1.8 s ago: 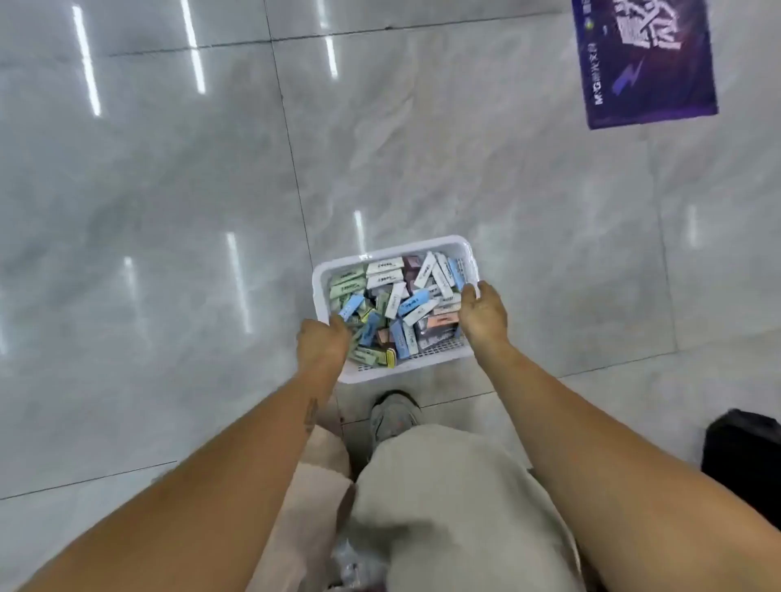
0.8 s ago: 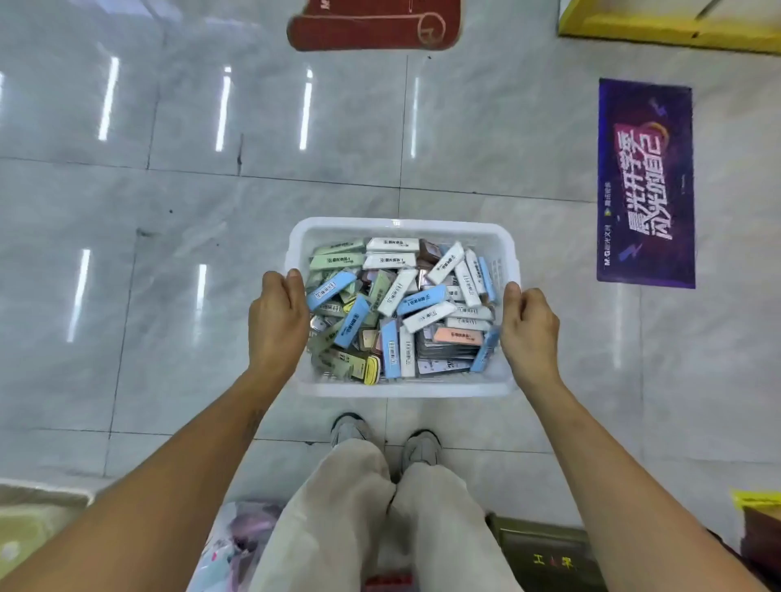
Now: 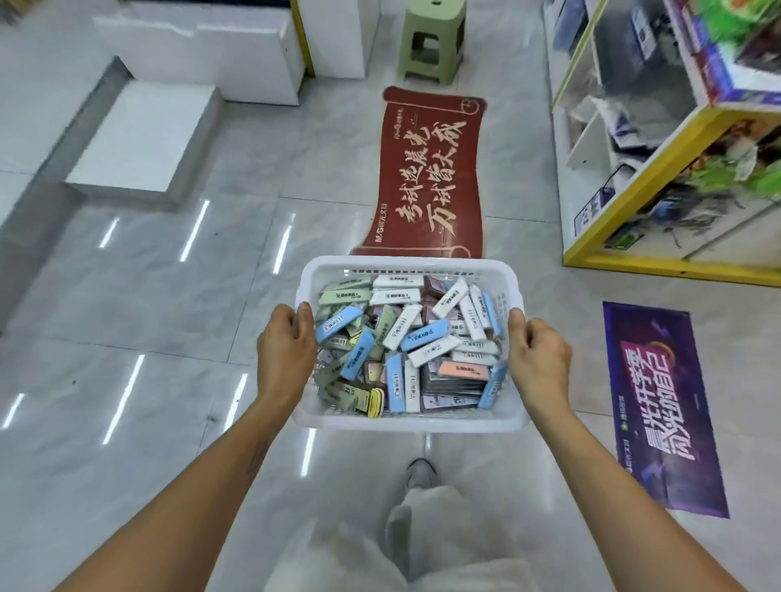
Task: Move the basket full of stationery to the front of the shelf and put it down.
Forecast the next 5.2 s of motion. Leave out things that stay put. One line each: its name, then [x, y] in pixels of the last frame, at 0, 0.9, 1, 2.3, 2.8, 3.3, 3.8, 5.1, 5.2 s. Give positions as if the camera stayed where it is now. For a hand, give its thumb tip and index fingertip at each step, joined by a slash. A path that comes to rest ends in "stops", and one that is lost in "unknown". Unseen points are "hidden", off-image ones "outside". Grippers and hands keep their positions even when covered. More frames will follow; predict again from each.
white plastic basket of stationery: [410, 344] outside outside outside outside outside [533, 13] [518, 59] [517, 61]
left hand: [301, 304]/[299, 335] outside outside outside outside outside outside [519, 39]/[519, 40] [517, 41]/[518, 41]
right hand: [517, 308]/[515, 346] outside outside outside outside outside [547, 21]/[535, 28] [522, 74]/[519, 76] [519, 76]/[517, 79]

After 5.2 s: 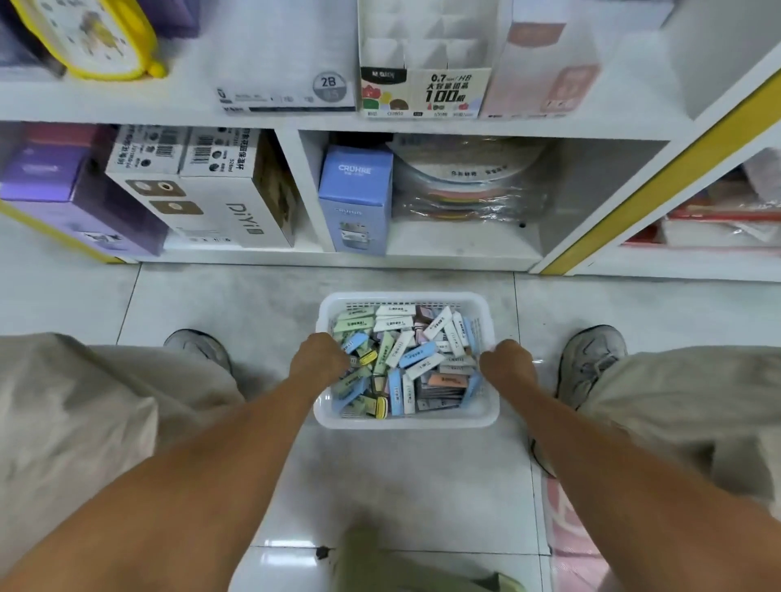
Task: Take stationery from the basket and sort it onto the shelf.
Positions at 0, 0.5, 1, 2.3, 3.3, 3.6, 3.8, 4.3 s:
yellow-green pencil lead case: hidden hidden hidden hidden [425, 353] [425, 353] [435, 337] [479, 259]
pink pencil lead case with holographic label: hidden hidden hidden hidden [372, 373] [379, 370] [387, 361] [365, 321]
left hand: [340, 363]/[332, 358] [410, 376]/[400, 310] [418, 350]/[414, 310] [422, 371]/[408, 325] [397, 355]/[398, 334] [405, 348]/[399, 320] [409, 339]/[398, 311] [390, 300]/[387, 254]
right hand: [488, 360]/[493, 363] [438, 369]/[448, 332] [451, 360]/[458, 324] [432, 359]/[436, 336] [452, 342]/[447, 325] [464, 343]/[458, 318] [450, 347]/[446, 326] [509, 237]/[508, 223]

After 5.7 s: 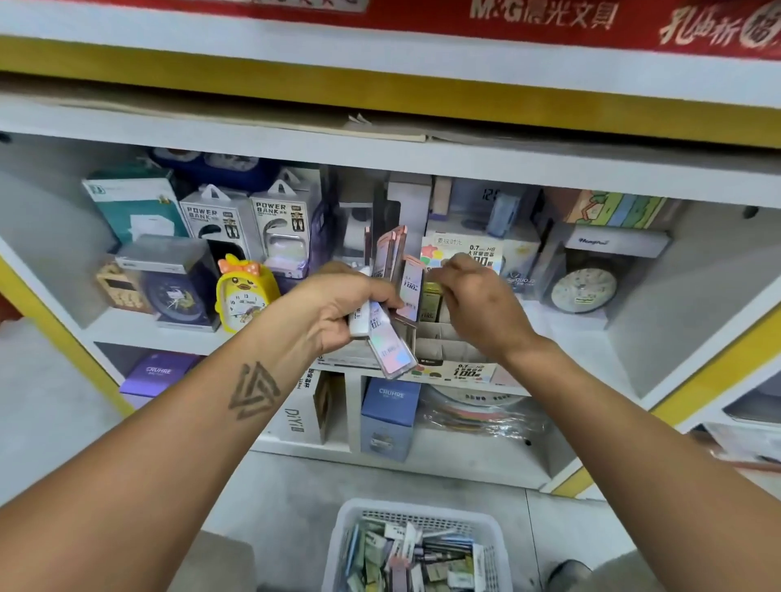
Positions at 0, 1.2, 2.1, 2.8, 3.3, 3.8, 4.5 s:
pink pencil lead case: [410, 289] [454, 304] [454, 304] hidden hidden hidden hidden
pink pencil lead case: [397, 254] [426, 268] [472, 282] [456, 308] hidden hidden hidden
pink pencil lead case: [384, 255] [411, 269] [419, 273] [438, 294] [472, 280] [455, 304] hidden
pink pencil lead case: [369, 248] [397, 259] [403, 265] [423, 276] [412, 281] [418, 286] [469, 294]
pink pencil lead case with holographic label: [388, 343] [403, 359] [405, 360] [415, 375] [409, 368] [408, 374] [403, 370]
left hand: [401, 314]/[400, 296] [418, 329]/[407, 304] [421, 333]/[415, 317] [437, 348]/[435, 318] [423, 336]/[425, 321] [429, 343]/[432, 325] [417, 339]/[427, 327]
right hand: [451, 282]/[431, 268] [461, 262]/[453, 263] [483, 255]/[480, 247] [447, 272]/[448, 270] [487, 250]/[488, 247] [470, 274]/[458, 269] [492, 264]/[489, 265]

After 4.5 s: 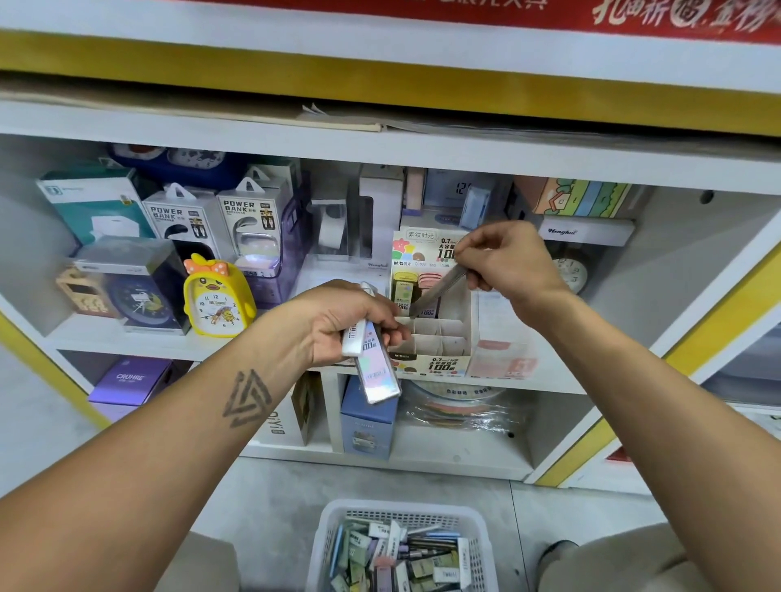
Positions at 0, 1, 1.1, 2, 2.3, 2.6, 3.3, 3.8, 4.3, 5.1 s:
pink pencil lead case with holographic label: [375, 365] [395, 337] [396, 332] [441, 284] [435, 299] [430, 310] hidden hidden hidden [415, 306]
slim white lead case: hidden hidden hidden hidden [385, 326] [399, 317] [408, 310] [368, 295] [327, 305] [294, 339]
slim white lead case: hidden hidden hidden hidden hidden hidden [375, 326] [292, 314] [247, 338] [240, 338]
slim white lead case: hidden hidden hidden hidden hidden hidden [356, 304] [265, 284] hidden hidden
left hand: [388, 333]/[398, 321] [388, 296]/[386, 291] [386, 289]/[382, 286] [402, 293]/[390, 304] [389, 310]/[399, 306] [389, 318]/[405, 307] [381, 306]/[384, 289] [287, 294]/[291, 281] [257, 320]/[261, 315] [245, 326]/[249, 311]
right hand: [462, 257]/[459, 258] [410, 283]/[414, 290] [394, 309]/[399, 311] [439, 285]/[440, 247] [438, 293]/[430, 264] [434, 293]/[419, 285] [413, 286]/[412, 281] [380, 294]/[378, 283] [337, 294]/[328, 277] [300, 321]/[287, 317]

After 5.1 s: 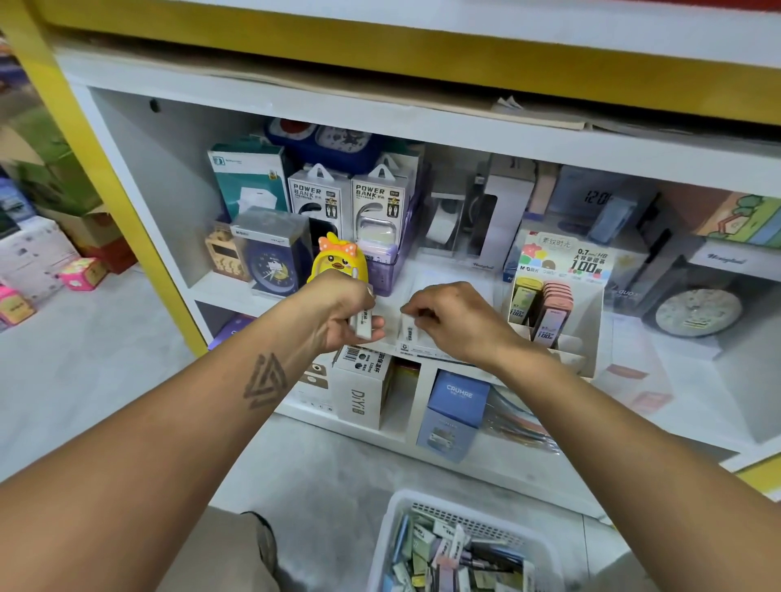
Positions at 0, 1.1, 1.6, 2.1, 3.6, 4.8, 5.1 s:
slim white lead case: [364, 320] [444, 300] [425, 306] [428, 313] hidden hidden hidden
slim white lead case: hidden [380, 282] [378, 283] [384, 284] [441, 300] [424, 307] [417, 314]
left hand: [369, 309]/[376, 296] [392, 307]/[385, 307] [384, 307]/[381, 307] [388, 310]/[386, 308] [404, 313]/[415, 286] [393, 312]/[412, 302] [386, 316]/[410, 300]
right hand: [419, 312]/[405, 307] [458, 292]/[447, 282] [443, 299]/[427, 284] [436, 298]/[439, 287] [461, 284]/[460, 275] [438, 299]/[424, 293] [457, 302]/[424, 274]

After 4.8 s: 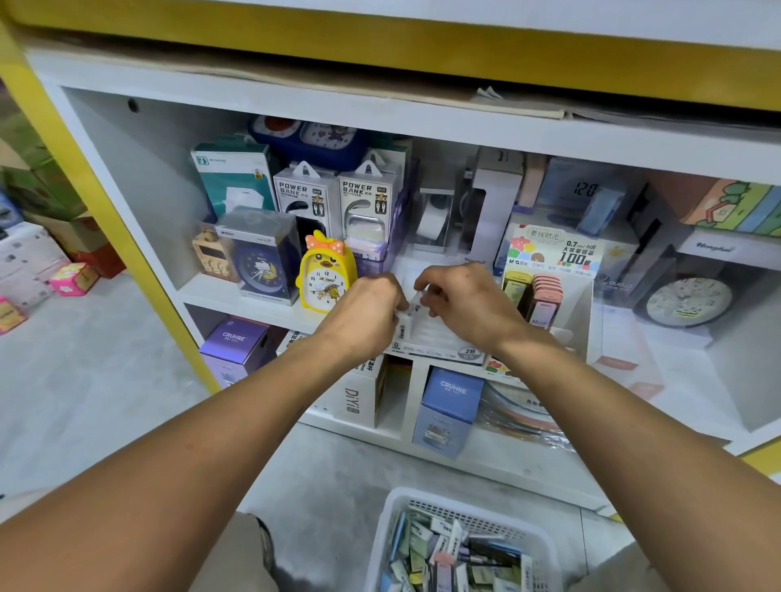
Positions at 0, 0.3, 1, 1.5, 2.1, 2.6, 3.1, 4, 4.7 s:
bunch of pink and white lead cases: hidden hidden hidden hidden [451, 574] [452, 572] [462, 567] [465, 571] [470, 554]
left hand: [383, 308]/[402, 298] [376, 313]/[400, 297] [444, 578]/[431, 563] [454, 591]/[451, 548] [432, 570]/[413, 529] outside/[441, 567] outside/[459, 587] outside/[460, 561] outside/[461, 552]
right hand: [428, 295]/[414, 289] [447, 297]/[413, 270] outside/[505, 591] outside/[495, 589] [457, 568]/[475, 540] [460, 591]/[467, 572] outside/[474, 570] [481, 590]/[482, 566] [475, 557]/[481, 551]

